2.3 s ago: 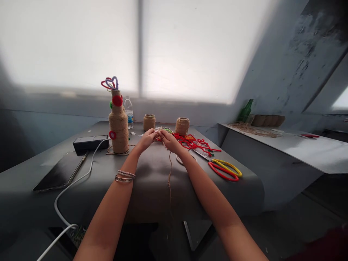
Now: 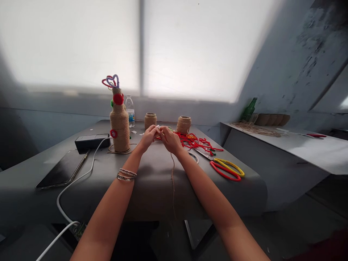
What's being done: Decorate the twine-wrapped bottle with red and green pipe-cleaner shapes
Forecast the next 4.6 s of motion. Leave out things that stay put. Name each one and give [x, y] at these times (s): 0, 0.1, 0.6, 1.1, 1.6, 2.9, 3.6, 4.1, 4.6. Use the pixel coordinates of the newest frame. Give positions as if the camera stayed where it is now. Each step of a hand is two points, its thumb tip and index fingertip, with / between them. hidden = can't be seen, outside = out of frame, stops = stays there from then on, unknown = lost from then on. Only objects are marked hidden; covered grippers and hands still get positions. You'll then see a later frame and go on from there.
left hand: [158, 127]/[156, 132] [159, 127]/[156, 132] [162, 125]/[157, 132] [161, 128]/[158, 134] [161, 125]/[157, 132] [163, 123]/[160, 131] [164, 124]/[160, 132] [163, 127]/[159, 133] unknown
right hand: [158, 132]/[158, 131] [159, 131]/[159, 132] [161, 130]/[159, 134] [162, 133]/[159, 132] [162, 128]/[160, 131] stops

